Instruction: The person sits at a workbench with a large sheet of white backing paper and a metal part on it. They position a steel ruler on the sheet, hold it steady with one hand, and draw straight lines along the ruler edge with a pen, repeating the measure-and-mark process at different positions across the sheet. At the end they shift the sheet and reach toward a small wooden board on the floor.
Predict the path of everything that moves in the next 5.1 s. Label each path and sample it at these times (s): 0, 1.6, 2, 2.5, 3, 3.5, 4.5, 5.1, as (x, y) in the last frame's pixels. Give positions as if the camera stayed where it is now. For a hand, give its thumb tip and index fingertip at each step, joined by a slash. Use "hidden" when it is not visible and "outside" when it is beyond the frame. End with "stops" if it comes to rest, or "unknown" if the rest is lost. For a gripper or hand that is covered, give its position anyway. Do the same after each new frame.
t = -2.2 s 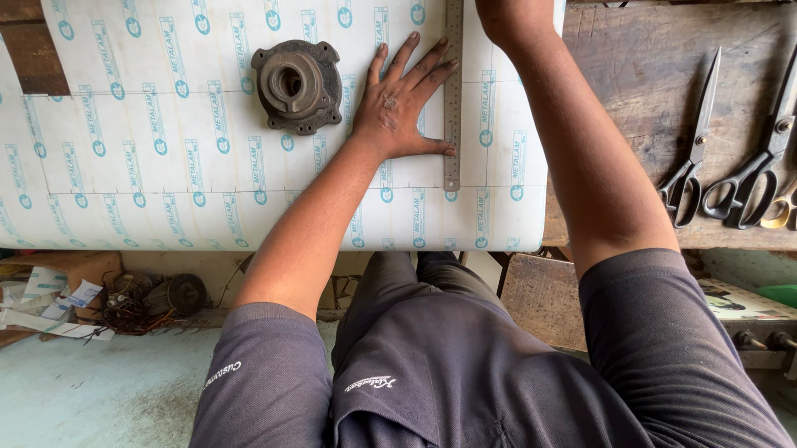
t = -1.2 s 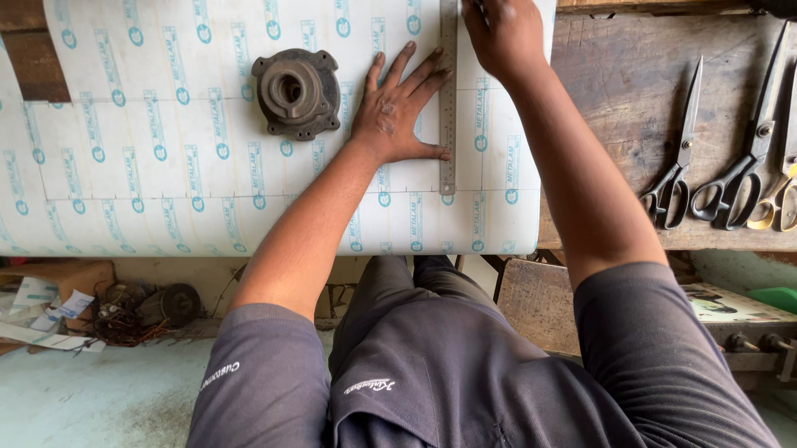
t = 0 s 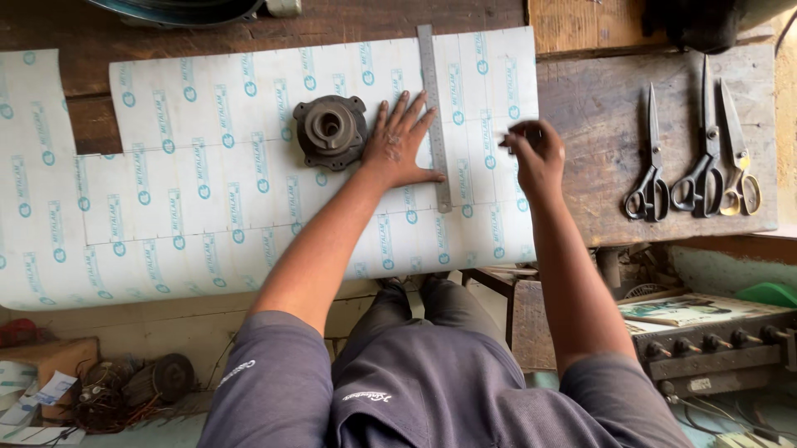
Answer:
small red pen: (513, 138) hidden hidden hidden (465, 194) (486, 171) (496, 152) (489, 147)
round dark metal housing: (330, 131) (330, 131) (330, 131) (330, 131) (330, 131) (330, 131) (491, 259) (497, 239)
left hand: (442, 184)/(431, 108) (436, 194)/(426, 117) (436, 193)/(427, 117) (436, 194)/(427, 117) (438, 194)/(432, 115) (442, 181)/(433, 106) (499, 286)/(516, 234) (492, 251)/(479, 195)

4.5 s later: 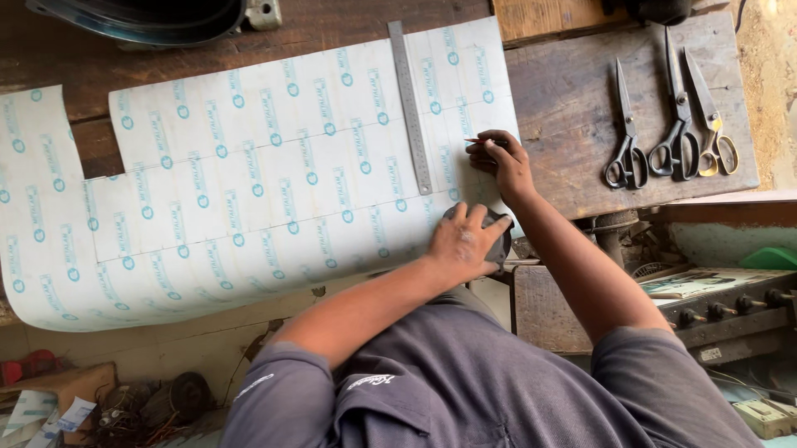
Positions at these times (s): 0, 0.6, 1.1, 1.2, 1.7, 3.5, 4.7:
steel ruler: (410, 108) (410, 108) (408, 109) (404, 112) (397, 120) (395, 127) (396, 127)
small red pen: (478, 141) (471, 137) (475, 138) (477, 139) (432, 75) hidden hidden
round dark metal housing: (479, 239) (484, 220) (475, 224) stops
left hand: (493, 268)/(504, 216) (483, 235)/(465, 182) (417, 154)/(414, 113) (414, 164)/(409, 120) (409, 180)/(396, 114) (413, 187)/(393, 117) (411, 187)/(391, 117)
right hand: (489, 142)/(480, 135) (482, 137)/(470, 130) (488, 139)/(475, 132) (491, 140)/(478, 133) (437, 69)/(435, 67) unknown

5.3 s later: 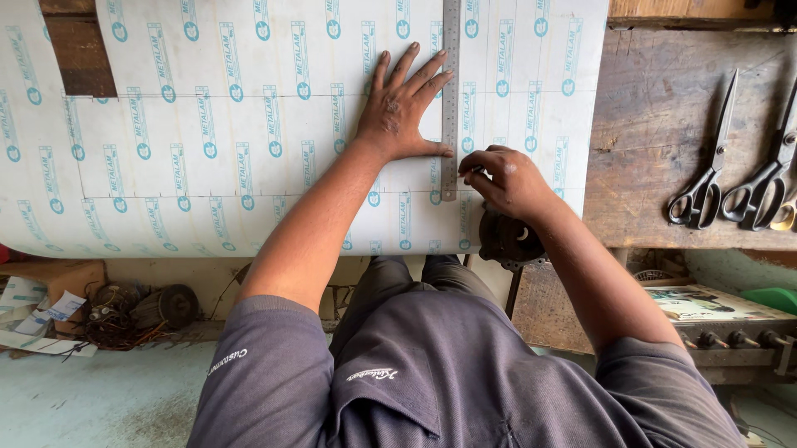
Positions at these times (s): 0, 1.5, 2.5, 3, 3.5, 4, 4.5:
steel ruler: (450, 95) (424, 84) (423, 96) (423, 97) (424, 96) (428, 93) (434, 82)
small red pen: (471, 174) outside hidden hidden hidden (448, 159) (455, 167)
left hand: (451, 163)/(447, 72) (423, 155)/(425, 75) (426, 161)/(426, 78) (426, 163)/(427, 78) (426, 163)/(428, 78) (429, 160)/(430, 75) (433, 155)/(435, 71)
right hand: (467, 176)/(464, 171) outside unknown

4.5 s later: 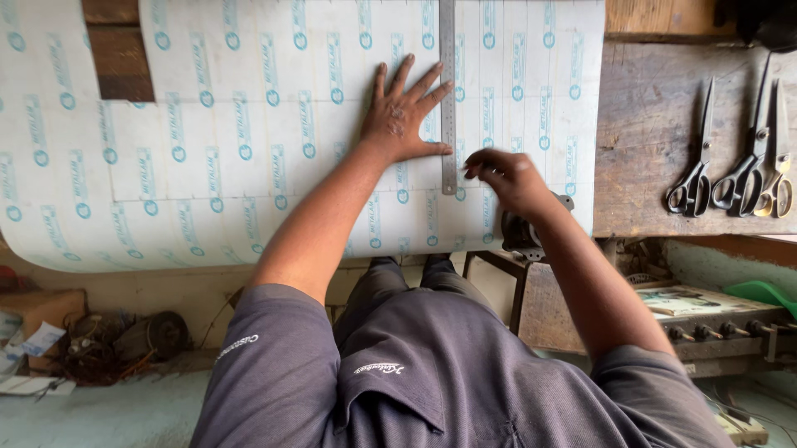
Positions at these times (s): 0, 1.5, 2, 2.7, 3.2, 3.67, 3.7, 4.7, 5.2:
steel ruler: (448, 93) (420, 100) (421, 106) (422, 102) (427, 98) (420, 98) (415, 99) (402, 102) (401, 107)
small red pen: (473, 168) (438, 2) (440, 17) (441, 36) (451, 179) (466, 153) (468, 151) (420, 1) hidden
left hand: (449, 160)/(449, 84) (425, 170)/(420, 94) (424, 172)/(420, 95) (426, 171)/(422, 93) (430, 167)/(429, 87) (424, 162)/(421, 83) (419, 162)/(416, 83) (406, 169)/(403, 95) (404, 171)/(400, 94)
right hand: (479, 169)/(470, 164) outside unknown

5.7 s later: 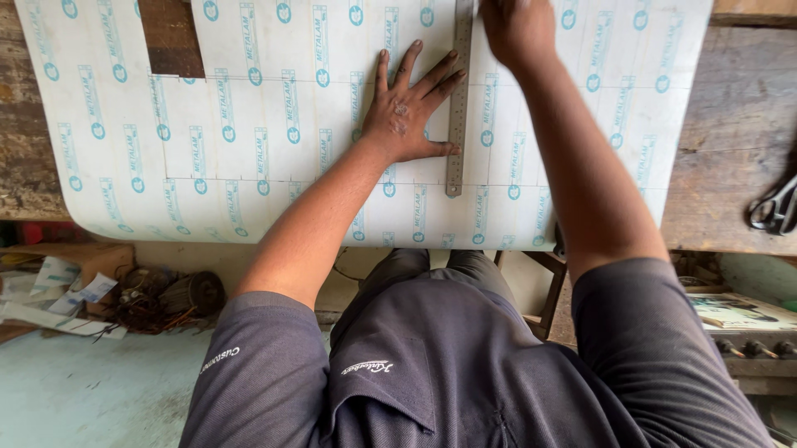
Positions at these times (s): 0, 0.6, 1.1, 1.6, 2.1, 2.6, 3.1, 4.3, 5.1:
steel ruler: (458, 90) (467, 80) (440, 72) (438, 77) (437, 79) (436, 87) (436, 85) (443, 74) (415, 77)
small red pen: hidden (482, 174) (522, 116) outside outside hidden hidden (460, 174) outside
left hand: (457, 159)/(460, 73) (465, 151)/(470, 64) (443, 142)/(444, 53) (434, 151)/(437, 65) (434, 155)/(435, 69) (434, 157)/(435, 69) (436, 158)/(436, 69) (441, 151)/(443, 61) (413, 151)/(414, 64)

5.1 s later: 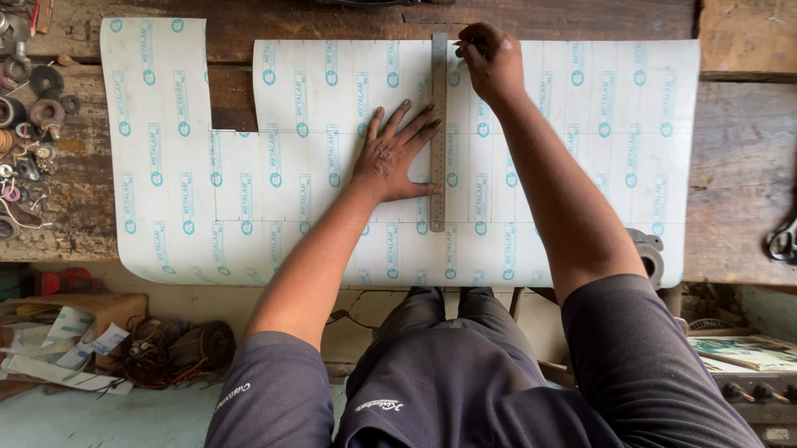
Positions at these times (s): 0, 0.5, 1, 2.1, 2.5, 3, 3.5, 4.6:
steel ruler: (438, 132) (439, 133) (438, 139) (441, 135) (443, 130) (440, 127) (419, 132) (418, 137)
small red pen: (466, 44) (462, 41) hidden (465, 95) (462, 216) (472, 184) (510, 142) (442, 49)
left hand: (438, 197)/(437, 121) (439, 200)/(437, 124) (439, 201)/(437, 125) (438, 200)/(439, 123) (442, 195)/(443, 119) (441, 189)/(440, 110) (424, 188)/(419, 114) (417, 200)/(416, 126)
right hand: (467, 39)/(460, 31) (458, 36)/(454, 31) (454, 47)/(459, 55) (455, 95)/(455, 89) (460, 217)/(455, 211) (483, 186)/(473, 181) (518, 143)/(514, 137) (438, 50)/(434, 41)

